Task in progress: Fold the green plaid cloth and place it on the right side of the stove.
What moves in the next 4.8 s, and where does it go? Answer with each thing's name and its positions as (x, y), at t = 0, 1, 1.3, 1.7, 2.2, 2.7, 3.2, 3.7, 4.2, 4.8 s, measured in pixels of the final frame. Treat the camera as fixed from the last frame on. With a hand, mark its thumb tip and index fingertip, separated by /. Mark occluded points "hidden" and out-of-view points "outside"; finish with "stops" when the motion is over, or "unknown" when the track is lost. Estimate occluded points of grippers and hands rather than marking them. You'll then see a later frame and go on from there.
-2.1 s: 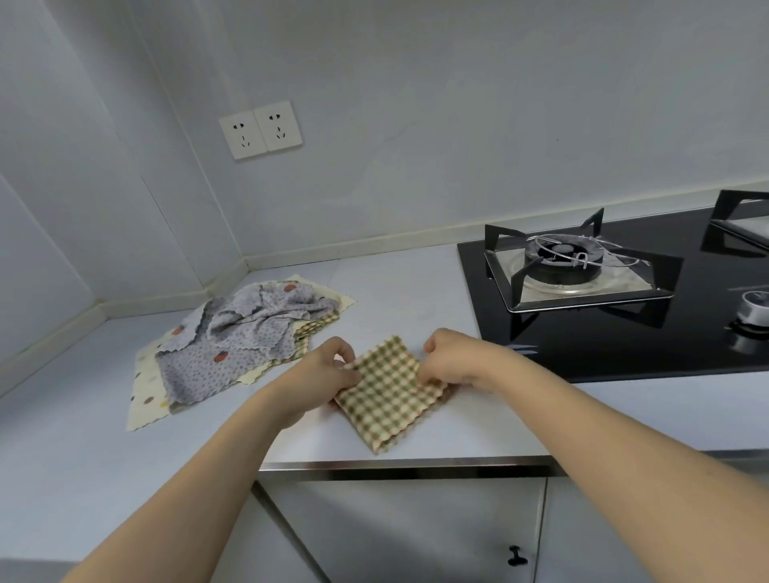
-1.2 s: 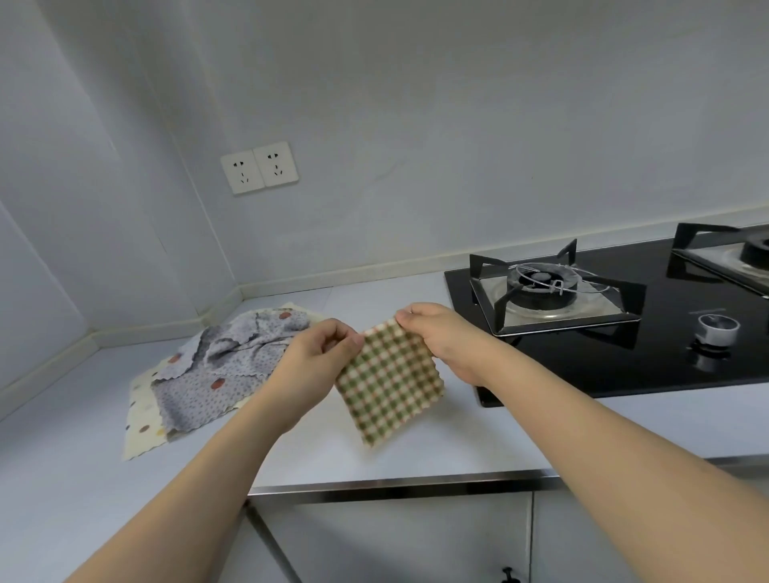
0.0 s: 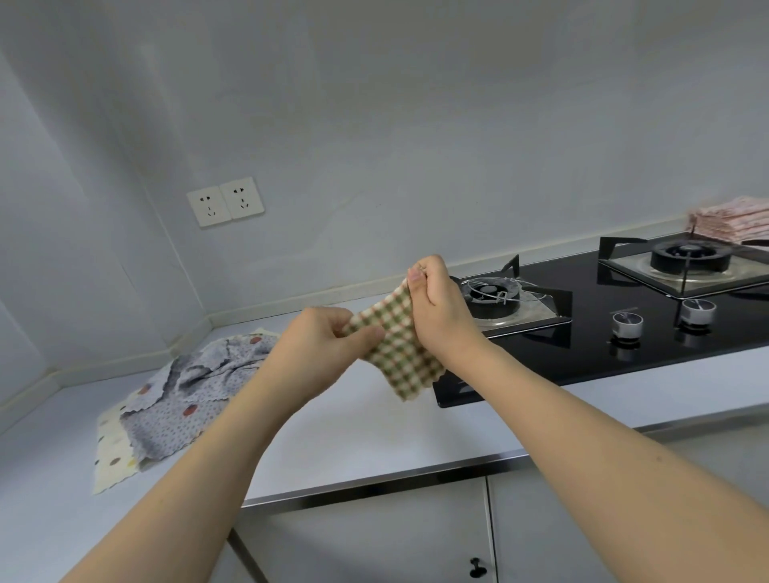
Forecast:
green plaid cloth: (396, 343) (380, 361) (373, 376) (361, 377) (403, 276) (595, 192) (767, 152) outside outside outside
left hand: (379, 328)/(352, 351) (349, 350)/(356, 367) (341, 359)/(352, 362) (332, 358)/(340, 363) (375, 256)/(383, 263) (567, 170)/(572, 184) (733, 137)/(736, 149) outside outside outside
right hand: (413, 266)/(413, 281) (407, 290)/(409, 298) (393, 326)/(370, 354) (383, 354)/(374, 361) (435, 263)/(427, 267) (640, 178)/(624, 182) outside outside outside outside

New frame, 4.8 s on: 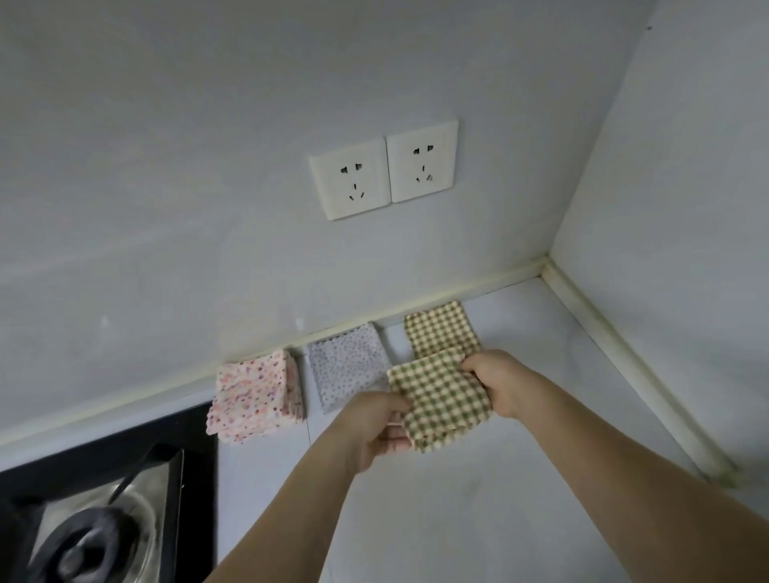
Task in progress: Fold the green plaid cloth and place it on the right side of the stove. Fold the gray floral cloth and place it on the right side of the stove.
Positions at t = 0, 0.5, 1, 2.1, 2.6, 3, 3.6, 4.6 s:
green plaid cloth: (440, 398) (454, 310) (442, 322) (439, 339) (439, 339) hidden hidden hidden
left hand: (410, 408)/(416, 402) (437, 319)/(438, 310) (444, 358)/(453, 358) (172, 489)/(172, 458) outside outside outside outside
right hand: (463, 372)/(454, 371) (461, 275)/(453, 282) (460, 313)/(454, 296) (250, 449)/(248, 404) outside outside outside outside

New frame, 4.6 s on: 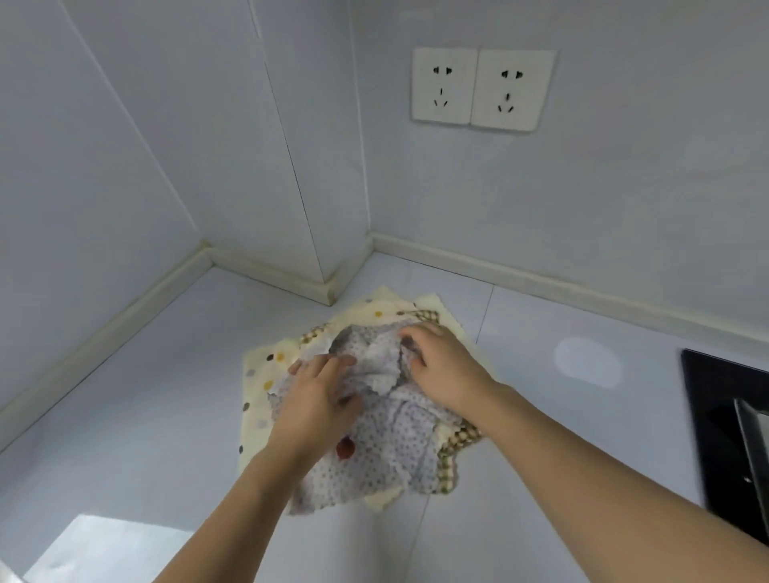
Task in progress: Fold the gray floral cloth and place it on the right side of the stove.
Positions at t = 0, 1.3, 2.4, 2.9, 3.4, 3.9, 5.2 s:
gray floral cloth: (387, 391) outside outside (531, 537) (540, 507) (543, 534) (564, 520)
left hand: (357, 389)/(355, 357) outside outside (463, 520)/(449, 547) (471, 491)/(455, 475) (474, 525)/(478, 504) outside
right hand: (413, 349)/(397, 328) outside outside outside (640, 545)/(637, 531) outside/(646, 571) outside

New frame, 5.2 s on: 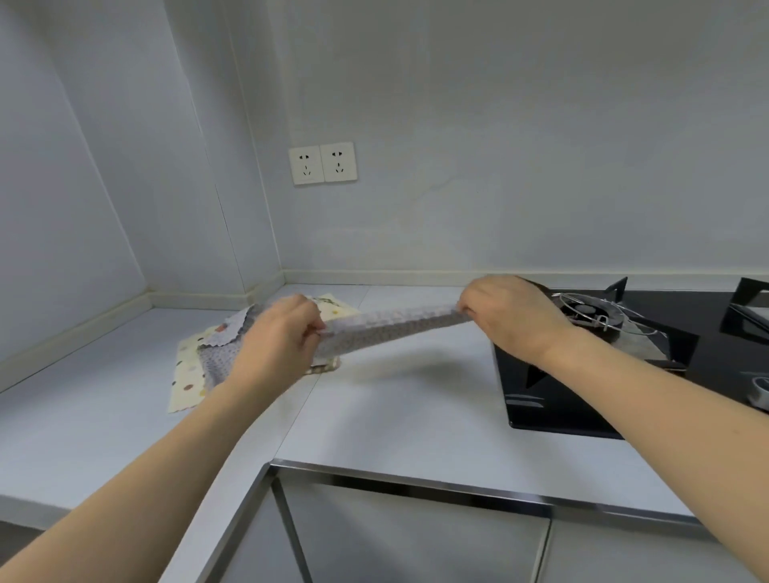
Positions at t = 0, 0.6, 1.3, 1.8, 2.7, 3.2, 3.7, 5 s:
gray floral cloth: (390, 326) (398, 409) (399, 407) (394, 409) (386, 416) (413, 416) (411, 414) (397, 422)
left hand: (310, 326)/(313, 330) (372, 385)/(384, 382) (375, 394)/(366, 367) (363, 397)/(355, 379) (307, 412)/(327, 399) (410, 369)/(398, 382) (401, 370)/(383, 373) (362, 378)/(380, 376)
right hand: (477, 310)/(471, 311) (422, 379)/(420, 363) (427, 386)/(437, 358) (430, 388)/(442, 362) (368, 417)/(378, 450) (454, 406)/(459, 416) (458, 405)/(456, 403) (421, 381)/(423, 383)

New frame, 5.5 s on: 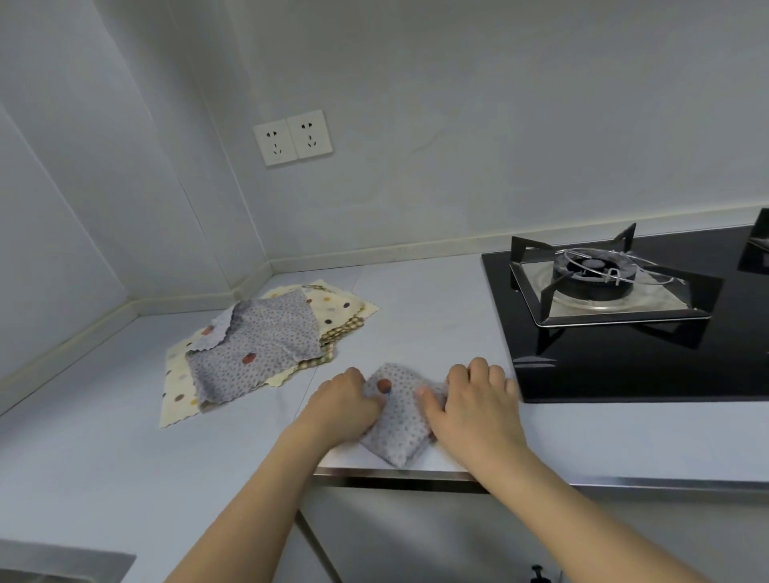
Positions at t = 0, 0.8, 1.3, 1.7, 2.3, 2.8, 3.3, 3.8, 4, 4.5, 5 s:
gray floral cloth: (401, 415) (411, 341) (492, 252) (669, 205) outside outside outside outside outside outside outside
left hand: (383, 386)/(363, 396) (372, 298)/(371, 322) (456, 153)/(458, 176) (668, 94)/(666, 123) outside outside outside outside outside outside outside
right hand: (426, 383)/(451, 378) (435, 311)/(434, 290) (531, 171)/(524, 203) outside/(747, 134) outside outside outside outside outside outside outside

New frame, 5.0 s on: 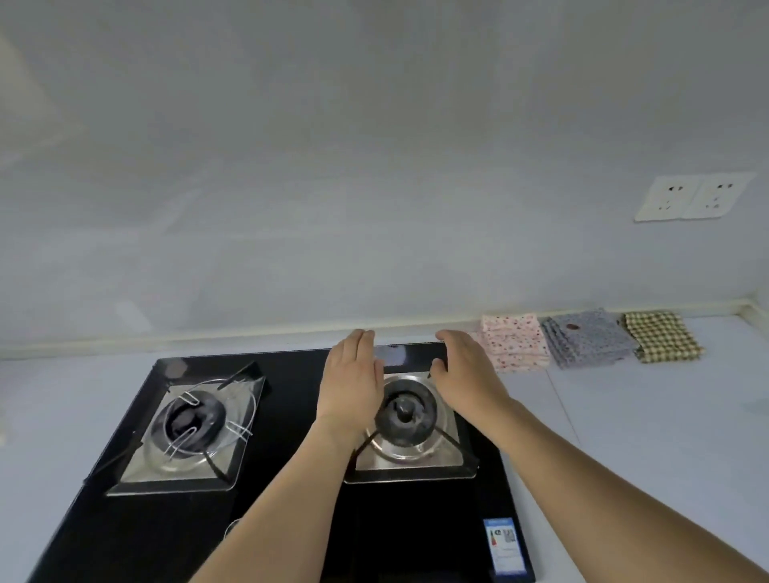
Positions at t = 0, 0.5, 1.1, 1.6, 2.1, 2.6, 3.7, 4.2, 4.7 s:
left hand: (379, 356)/(370, 331) (196, 395)/(195, 367) outside outside outside outside outside outside outside
right hand: (437, 356)/(438, 328) (241, 387)/(250, 357) (27, 439)/(42, 410) outside outside outside outside outside outside

